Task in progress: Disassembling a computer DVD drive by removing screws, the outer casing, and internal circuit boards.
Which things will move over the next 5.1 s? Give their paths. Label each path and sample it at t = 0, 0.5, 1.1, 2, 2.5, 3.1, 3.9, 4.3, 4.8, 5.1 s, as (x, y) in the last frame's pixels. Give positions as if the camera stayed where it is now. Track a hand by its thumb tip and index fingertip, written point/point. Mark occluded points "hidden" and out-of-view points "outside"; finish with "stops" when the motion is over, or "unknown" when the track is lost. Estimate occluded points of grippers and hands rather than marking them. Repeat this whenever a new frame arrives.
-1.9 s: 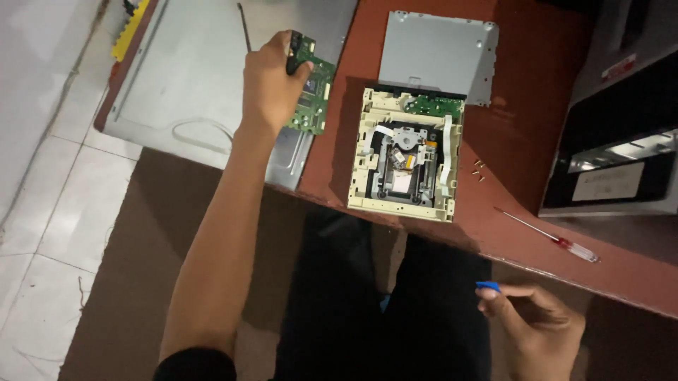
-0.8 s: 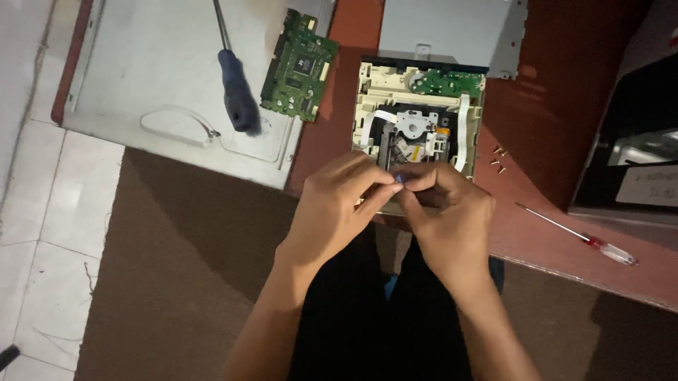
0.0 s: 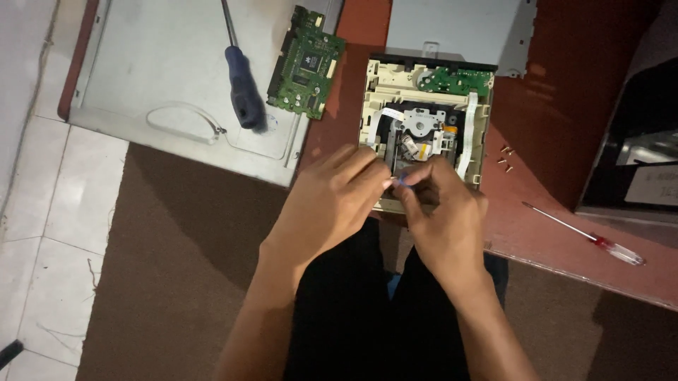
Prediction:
small blue plastic tab: (399, 183) (400, 183) hidden hidden (432, 177) (425, 173) hidden hidden hidden hidden
wide white ribbon cable: hidden hidden (391, 172) (420, 168) (420, 177) (417, 178) (420, 189) (416, 196) stops
left hand: (382, 180)/(379, 181) (389, 180)/(384, 177) (371, 161)/(370, 163) (414, 180)/(431, 147) (422, 188)/(433, 145) (416, 186)/(432, 145) (413, 199)/(424, 175) (410, 200)/(413, 191) (406, 206)/(412, 191) (403, 205)/(403, 207)
right hand: (402, 192)/(411, 182) (403, 193)/(412, 182) (399, 182)/(413, 178) (447, 192)/(432, 164) (439, 192)/(442, 173) (437, 181)/(439, 169) (425, 202)/(425, 189) (423, 204)/(424, 196) (420, 206)/(421, 199) (421, 204)/(423, 206)

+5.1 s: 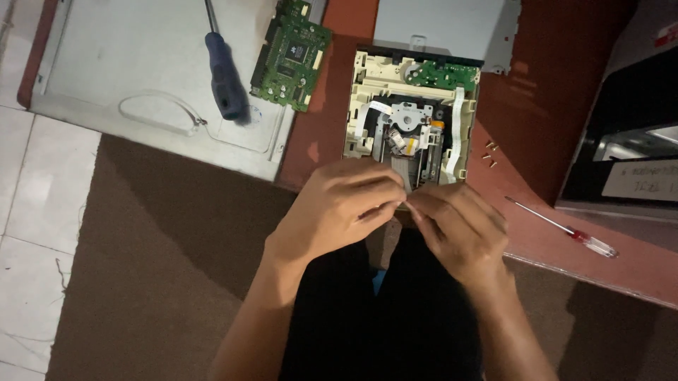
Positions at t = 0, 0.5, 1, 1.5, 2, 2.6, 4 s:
green circuit board: (291, 55) (291, 55) (291, 55) (291, 55) (291, 55) (291, 55) (214, 13)
small blue plastic tab: hidden hidden hidden hidden hidden (402, 184) (468, 231)
wide white ribbon cable: (405, 194) (405, 198) (403, 195) (397, 187) (397, 179) (401, 182) (411, 185)
left hand: (394, 199)/(394, 202) (398, 192)/(407, 198) (402, 189)/(411, 191) (406, 185)/(388, 201) (394, 181)/(393, 196) (402, 180)/(400, 184) (207, 34)/outside
right hand: (411, 198)/(413, 200) (417, 190)/(415, 202) (412, 202)/(413, 205) (403, 200)/(404, 197) (417, 218)/(422, 214) (412, 185)/(413, 181) (472, 240)/(477, 224)

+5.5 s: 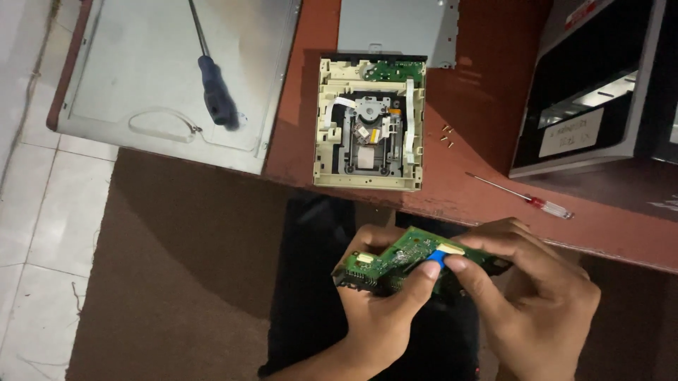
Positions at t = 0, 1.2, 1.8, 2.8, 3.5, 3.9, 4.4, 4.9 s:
green circuit board: (408, 261) (375, 243) (307, 135) (379, 94) (370, 117) (384, 130) (386, 131) (344, 64)
small blue plastic tab: (438, 258) (402, 236) (322, 116) (389, 89) (370, 118) (363, 102) (354, 79) (343, 53)
wide white ribbon cable: (366, 158) (366, 158) (367, 152) (380, 140) (372, 135) (375, 140) (381, 145) (380, 146)
left hand: (433, 269)/(413, 251) (398, 252)/(380, 238) (333, 123)/(308, 117) (355, 102)/(353, 84) (346, 138)/(377, 100) (367, 137)/(385, 121) (362, 139)/(382, 117) (319, 59)/(319, 41)
right hand: (442, 264)/(461, 247) (411, 249)/(417, 225) (377, 162)/(370, 154) (393, 137)/(390, 130) (384, 131)/(386, 126) (387, 135)/(414, 146) (391, 139)/(417, 149) (392, 153)/(401, 137)

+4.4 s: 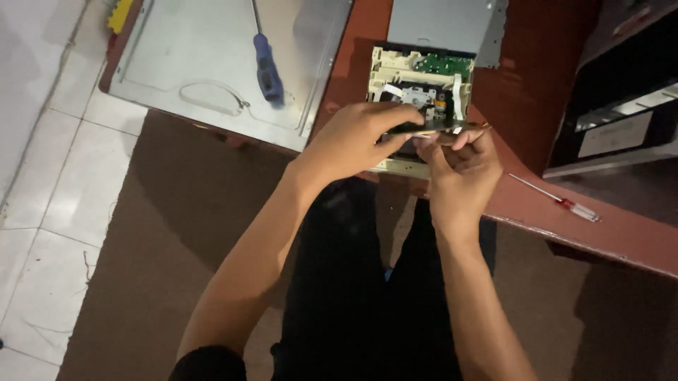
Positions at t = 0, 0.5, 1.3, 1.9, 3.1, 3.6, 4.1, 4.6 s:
green circuit board: (429, 129) (407, 59) (417, 115) (395, 95) (426, 123) (385, 97) (391, 113) (402, 109)
small blue plastic tab: (411, 75) (406, 49) (398, 87) (394, 109) hidden (387, 106) (395, 120) (409, 109)
wide white ribbon cable: (424, 141) (422, 141) (414, 136) (410, 131) hidden (420, 130) (420, 134) (420, 127)
left hand: (403, 134)/(426, 116) (382, 52)/(386, 35) (407, 109)/(445, 82) (385, 128)/(381, 98) (398, 146)/(411, 123) (377, 125)/(379, 80) (382, 137)/(388, 103) (408, 140)/(404, 91)
right hand: (431, 138)/(457, 148) (431, 151)/(443, 136) (417, 140)/(431, 123) (413, 139)/(431, 110) (424, 125)/(468, 75) (410, 134)/(435, 96) (429, 125)/(418, 111) (429, 113)/(427, 90)

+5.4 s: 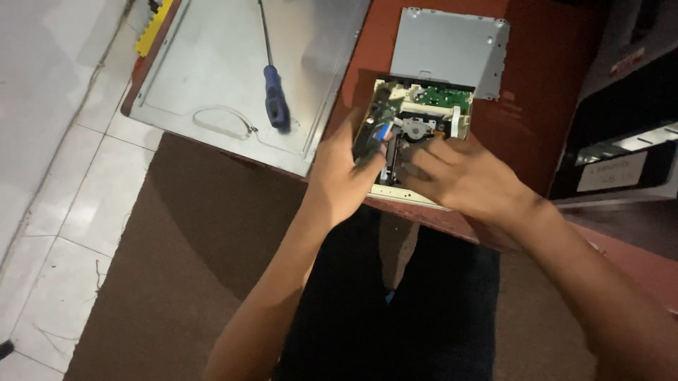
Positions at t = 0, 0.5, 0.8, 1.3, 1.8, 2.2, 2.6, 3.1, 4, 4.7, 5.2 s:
green circuit board: (376, 125) (416, 132) (409, 135) (411, 133) (412, 134) (410, 137) (408, 140) (408, 145) (409, 142) (270, 175) (294, 149)
small blue plastic tab: (382, 131) (402, 150) hidden hidden hidden (407, 154) (404, 155) (404, 160) (406, 159) (279, 174) (312, 151)
left hand: (381, 152)/(379, 122) (391, 143)/(421, 119) (396, 144)/(427, 119) (396, 150)/(427, 121) (399, 149)/(428, 115) (393, 152)/(427, 119) (395, 160)/(432, 119) (393, 160)/(432, 120) (390, 165)/(431, 124) (279, 181)/(269, 160) (309, 160)/(290, 141)
right hand: (458, 194)/(416, 178) (413, 164)/(415, 169) (411, 158)/(412, 159) (415, 157)/(408, 155) (418, 159)/(413, 157) (420, 161)/(416, 160) (416, 166)/(414, 163) (417, 166)/(410, 167) (416, 172)/(412, 167) (487, 212)/(488, 197) (538, 238)/(540, 222)

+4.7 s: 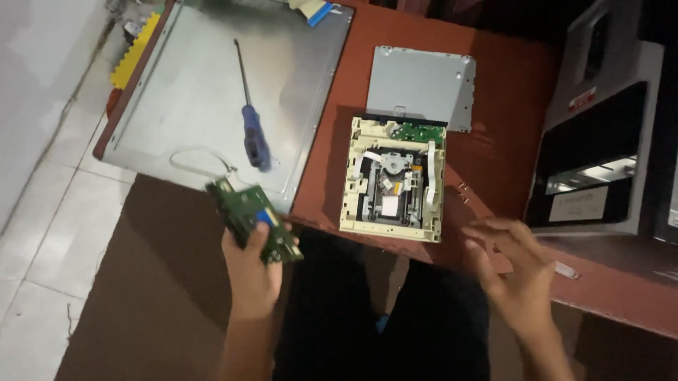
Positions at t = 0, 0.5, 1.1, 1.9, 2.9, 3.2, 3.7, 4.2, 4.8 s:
green circuit board: (254, 219) (278, 192) (284, 179) (303, 201) (315, 196) stops
small blue plastic tab: (264, 217) (296, 193) (300, 179) (317, 199) (328, 196) stops
left hand: (264, 225)/(253, 203) (293, 203)/(274, 184) (292, 188)/(272, 165) (308, 206)/(297, 191) (327, 217)/(293, 176) (346, 223)/(288, 170) (344, 227)/(290, 172) stops
right hand: (470, 246)/(470, 231) (521, 266)/(521, 251) (566, 286)/(569, 280) (567, 285)/(564, 276) (508, 287)/(512, 281) (411, 236)/(407, 223) (401, 245)/(416, 211) (413, 238)/(420, 214) (416, 224)/(422, 220)

